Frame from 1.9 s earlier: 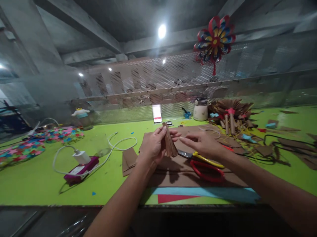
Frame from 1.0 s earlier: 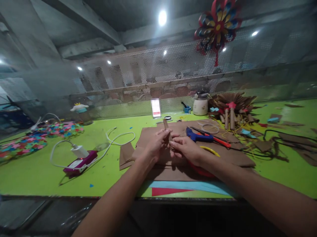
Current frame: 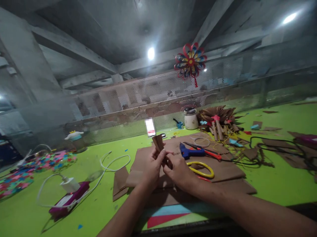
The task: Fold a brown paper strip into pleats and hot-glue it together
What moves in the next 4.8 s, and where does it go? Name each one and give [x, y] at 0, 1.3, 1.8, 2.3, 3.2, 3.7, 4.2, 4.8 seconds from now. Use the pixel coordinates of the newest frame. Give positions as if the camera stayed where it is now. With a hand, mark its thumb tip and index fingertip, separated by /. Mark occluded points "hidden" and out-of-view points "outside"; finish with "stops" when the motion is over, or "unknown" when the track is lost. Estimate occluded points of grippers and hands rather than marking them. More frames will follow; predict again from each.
pleated brown paper strip: [159, 146] [171, 157] [170, 155] [170, 154] [173, 152] [171, 152] [154, 146] [157, 149]
left hand: [166, 150]/[166, 144] [172, 156]/[177, 161] [175, 158]/[180, 159] [172, 158]/[178, 161] [172, 159]/[176, 162] [172, 156]/[177, 161] [156, 148]/[159, 148] [159, 151]/[162, 152]
right hand: [165, 165]/[163, 163] [173, 145]/[170, 145] [173, 154]/[171, 147] [174, 154]/[171, 146] [175, 152]/[171, 140] [174, 153]/[169, 141] [181, 135]/[181, 135] [179, 123]/[181, 122]

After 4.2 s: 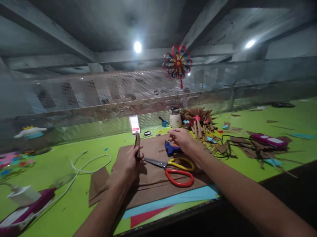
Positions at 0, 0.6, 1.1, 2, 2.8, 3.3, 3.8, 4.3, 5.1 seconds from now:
pleated brown paper strip: [137, 145] [140, 148] [140, 149] [137, 147] [108, 138] [142, 136] [146, 146] [152, 156] [154, 151]
thin yellow string: hidden hidden hidden [142, 171] [144, 193] [148, 184] [149, 193] [156, 189] [157, 187]
left hand: [140, 147]/[143, 147] [142, 151]/[145, 151] [142, 151]/[146, 152] [140, 149]/[142, 148] [111, 144]/[115, 141] [144, 138]/[149, 140] [148, 147]/[151, 147] [155, 152]/[158, 153] [157, 150]/[162, 152]
right hand: [165, 133]/[165, 134] [163, 123]/[164, 122] unknown

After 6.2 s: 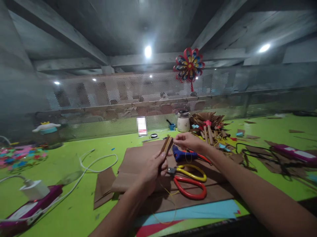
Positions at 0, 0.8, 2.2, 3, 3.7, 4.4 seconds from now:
pleated brown paper strip: [165, 150] [156, 144] [157, 150] [164, 152] [163, 148] [163, 146]
thin yellow string: [168, 194] [162, 194] [160, 200] [163, 197] [162, 196] [163, 194]
left hand: [166, 152]/[171, 155] [156, 147]/[160, 143] [161, 152]/[163, 153] [168, 156]/[171, 157] [166, 152]/[171, 150] [164, 152]/[171, 153]
right hand: [174, 142]/[176, 144] [165, 156]/[163, 157] [168, 141]/[167, 142] [168, 142]/[168, 143] [173, 135]/[168, 145] [170, 146]/[166, 148]

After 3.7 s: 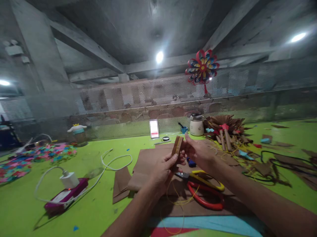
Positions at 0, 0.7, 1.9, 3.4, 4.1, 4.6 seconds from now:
pleated brown paper strip: [176, 150] [176, 148] [161, 147] [171, 153] stops
thin yellow string: [176, 198] [177, 195] [171, 194] [174, 201] stops
blue hot glue gun: [191, 162] [191, 162] [191, 162] [198, 148] [191, 146] [191, 145]
left hand: [179, 155]/[184, 152] [178, 154]/[184, 156] [166, 148]/[168, 147] [174, 158]/[176, 154] [175, 158]/[177, 153] [177, 159]/[178, 154]
right hand: [186, 137]/[181, 147] [183, 149]/[179, 150] [172, 190]/[172, 195] [204, 153]/[198, 149] [197, 149]/[196, 156] [196, 147]/[199, 156]

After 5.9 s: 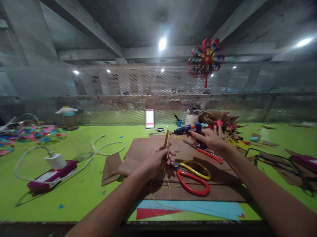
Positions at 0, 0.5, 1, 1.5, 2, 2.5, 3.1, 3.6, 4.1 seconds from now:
right hand: [192, 134]/[194, 141] [193, 132]/[196, 140] [194, 132]/[197, 139] [193, 135]/[196, 144] [195, 131]/[191, 136] [195, 133]/[190, 137] [194, 135]/[190, 141] [197, 131]/[192, 135] [197, 130]/[194, 134]

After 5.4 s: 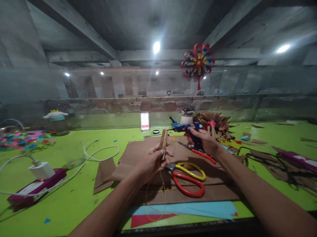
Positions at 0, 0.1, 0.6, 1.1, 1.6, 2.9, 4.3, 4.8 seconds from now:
blue hot glue gun: [189, 129] [189, 129] [187, 131] [184, 134] [182, 137] [181, 138] [185, 139] [184, 150]
left hand: [168, 150]/[171, 146] [167, 150]/[171, 146] [166, 151]/[170, 146] [165, 149]/[168, 145] [165, 151]/[167, 147] [163, 151]/[167, 147] [164, 154]/[169, 148] [166, 157]/[171, 156]
right hand: [192, 131]/[188, 135] [192, 131]/[189, 135] [190, 133]/[187, 138] [188, 137]/[184, 141] [187, 140]/[184, 145] [186, 141]/[184, 147] [183, 144]/[183, 142] [177, 138]/[174, 138]

